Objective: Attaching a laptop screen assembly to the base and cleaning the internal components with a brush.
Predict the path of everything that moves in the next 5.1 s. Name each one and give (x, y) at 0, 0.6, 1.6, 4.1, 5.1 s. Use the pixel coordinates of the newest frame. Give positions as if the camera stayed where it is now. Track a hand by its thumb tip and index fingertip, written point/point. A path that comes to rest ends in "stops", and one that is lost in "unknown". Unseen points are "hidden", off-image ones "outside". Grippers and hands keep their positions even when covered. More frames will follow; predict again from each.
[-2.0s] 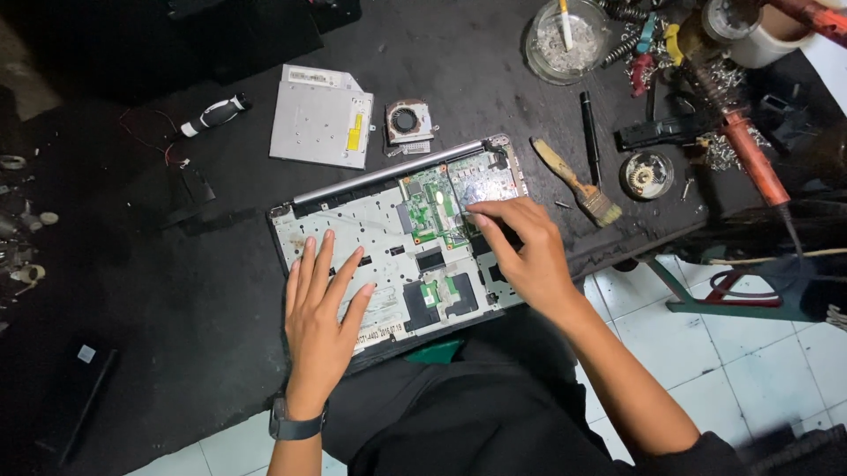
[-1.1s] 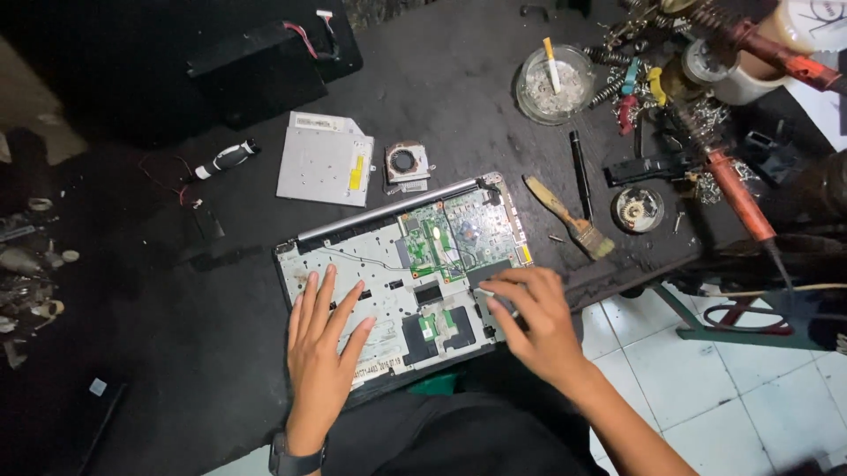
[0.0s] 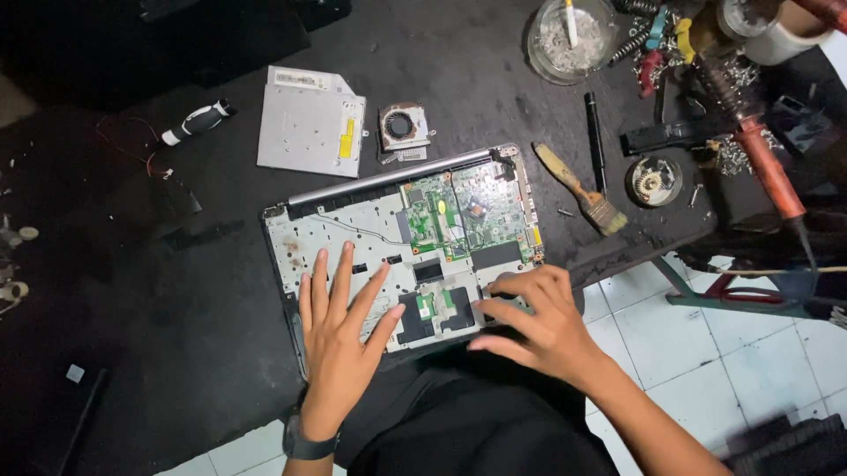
partly disassembled Acer laptop: (406, 258) (406, 258) (409, 266) (396, 188) hidden
left hand: (400, 311)/(389, 263) (330, 392)/(305, 339) (258, 380)/(263, 361) (392, 319)/(374, 269) (361, 309)/(351, 259)
right hand: (468, 347)/(480, 308) (531, 333)/(554, 281) (495, 318)/(460, 320) unknown

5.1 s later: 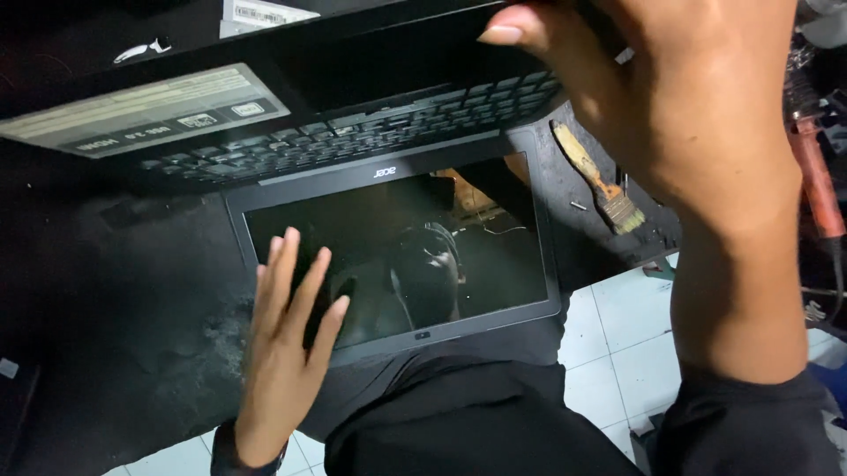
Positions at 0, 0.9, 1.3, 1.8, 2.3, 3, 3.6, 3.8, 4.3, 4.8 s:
wooden-handled paintbrush: (598, 181) (598, 181) (599, 178) (535, 233) (510, 223) (364, 197) (543, 196) (452, 341) (442, 292) (440, 293)
left hand: (346, 309)/(335, 253) (368, 293)/(342, 236) (370, 295)/(342, 236) (368, 296)/(341, 238) (361, 298)/(335, 240) (326, 298)/(274, 242) (342, 298)/(297, 238) (342, 297)/(301, 238) (275, 312)/(272, 254) outside

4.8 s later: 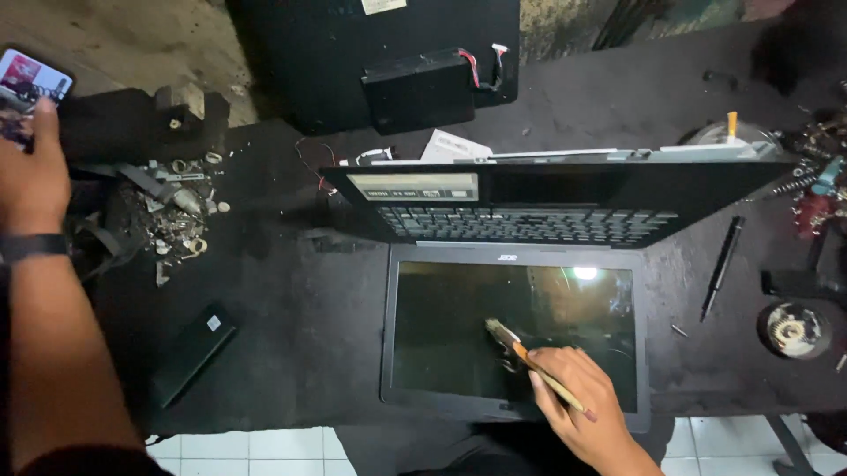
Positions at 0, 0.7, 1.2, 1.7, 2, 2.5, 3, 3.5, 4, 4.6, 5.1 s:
wooden-handled paintbrush: (535, 366) (534, 368) (532, 362) (534, 363) (534, 363) (534, 363) (535, 361) (535, 361) (534, 360) (571, 344) (547, 406)
left hand: (44, 102)/(19, 110) (63, 64)/outside (66, 66)/outside (69, 64)/(3, 51) (67, 61)/(3, 53) (61, 62)/outside (62, 62)/(4, 48) (63, 60)/outside (61, 62)/outside (318, 281)/(342, 279) (463, 359)/(474, 328)
right hand: (532, 374)/(527, 361) (536, 379)/(532, 367) (537, 370)/(531, 357) (535, 370)/(532, 360) (536, 370)/(532, 360) (536, 367)/(533, 358) (537, 364)/(533, 355) (540, 367)/(534, 357) (536, 365)/(534, 357) (567, 352)/(563, 337) (540, 412)/(530, 402)

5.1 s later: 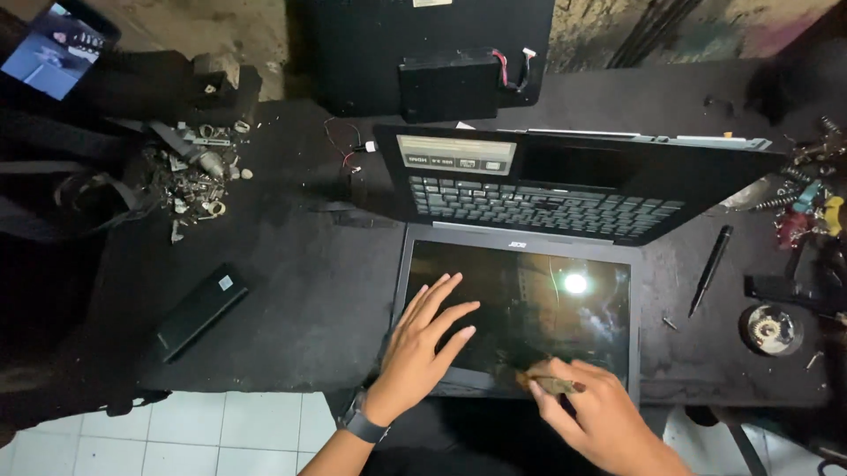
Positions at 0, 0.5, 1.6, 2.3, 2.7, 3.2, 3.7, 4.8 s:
partly disassembled Acer laptop: (521, 238) (521, 238) (521, 238) (521, 238) (521, 238) (521, 238) (525, 241) (510, 310)
wooden-handled paintbrush: (543, 383) (577, 302) (491, 283) (400, 305) (447, 360) (478, 406) (586, 286) outside
left hand: (471, 329)/(482, 303) (459, 304)/(465, 286) (404, 307)/(411, 310) (343, 309)/(360, 320) (367, 288)/(374, 283) (495, 115)/(503, 86) (482, 117)/(422, 166) (460, 400)/(480, 343)
right hand: (535, 388)/(526, 380) (567, 312)/(574, 313) (499, 285)/(497, 283) (409, 298)/(411, 306) (448, 369)/(445, 365) (487, 413)/(466, 394) (612, 304)/(587, 283) outside/(744, 475)

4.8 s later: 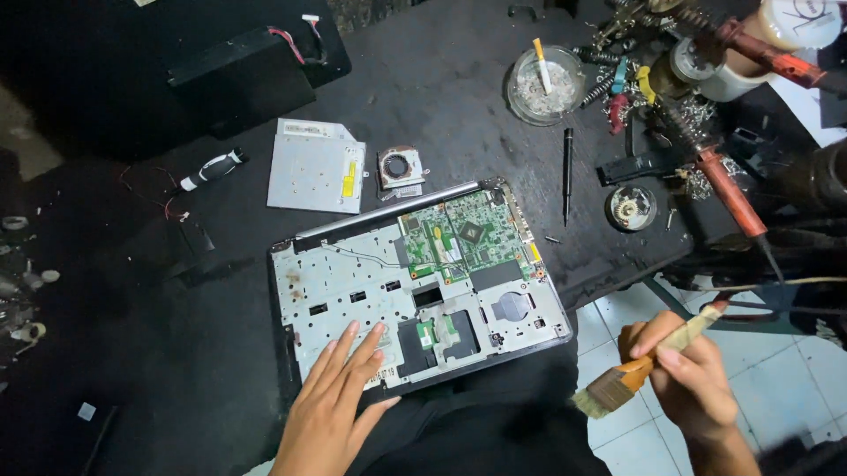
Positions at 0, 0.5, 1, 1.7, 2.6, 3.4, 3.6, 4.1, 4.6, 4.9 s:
wooden-handled paintbrush: (646, 362) (625, 281) (530, 151) (529, 171) (523, 167) (553, 271) (534, 291) (469, 322) (478, 315) (484, 317)
small laptop cooling fan: (400, 168) (400, 168) (400, 168) (400, 168) (398, 143) (414, 137) stops
small silver heatsink plate: (404, 192) (404, 192) (404, 192) (404, 192) (404, 192) (406, 182) (406, 177) (411, 295) (420, 292) (425, 295)
left hand: (398, 404)/(392, 344) (415, 406)/(406, 339) (410, 393)/(406, 339) (386, 361)/(393, 322) (417, 166)/(391, 122) (410, 196)/(406, 174) (418, 183)/(411, 163) (421, 311)/(411, 293) (420, 313)/(418, 281) (424, 316)/(425, 281)
right hand: (670, 357)/(641, 357) (638, 261)/(615, 285) (508, 150)/(515, 124) (624, 226)/(615, 222) (516, 176)/(529, 164) (540, 273)/(554, 263) (515, 292)/(529, 281) (458, 322)/(451, 314) (476, 316)/(473, 301) (479, 320)/(479, 302)

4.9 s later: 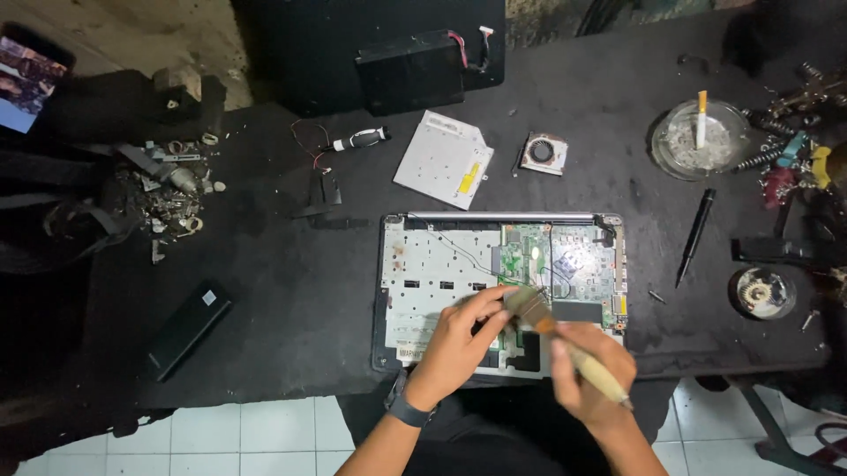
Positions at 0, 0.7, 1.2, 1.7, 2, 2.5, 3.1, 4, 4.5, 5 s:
wooden-handled paintbrush: (565, 341) (579, 340) (584, 347) (570, 343) (567, 354) (564, 344) (573, 341) (579, 338) (575, 341) (578, 348)
small silver heatsink plate: (511, 300) (512, 298) (500, 301) (511, 309) (506, 313) (505, 317) (505, 316) (506, 323) (505, 324) (498, 319)
left hand: (507, 317)/(518, 285) (507, 311)/(515, 283) (490, 302)/(504, 282) (496, 311)/(527, 290) (487, 295)/(543, 310) (492, 300)/(537, 303) (487, 304)/(536, 304) (492, 308)/(506, 371) (494, 311)/(530, 331) (486, 304)/(521, 300)
right hand: (558, 343)/(562, 326) (568, 335)/(572, 328) (575, 347)/(580, 340) (558, 344)/(557, 328) (557, 350)/(553, 338) (556, 344)/(556, 330) (568, 339)/(569, 322) (571, 335)/(575, 320) (568, 340)/(571, 325) (569, 345)/(570, 336)

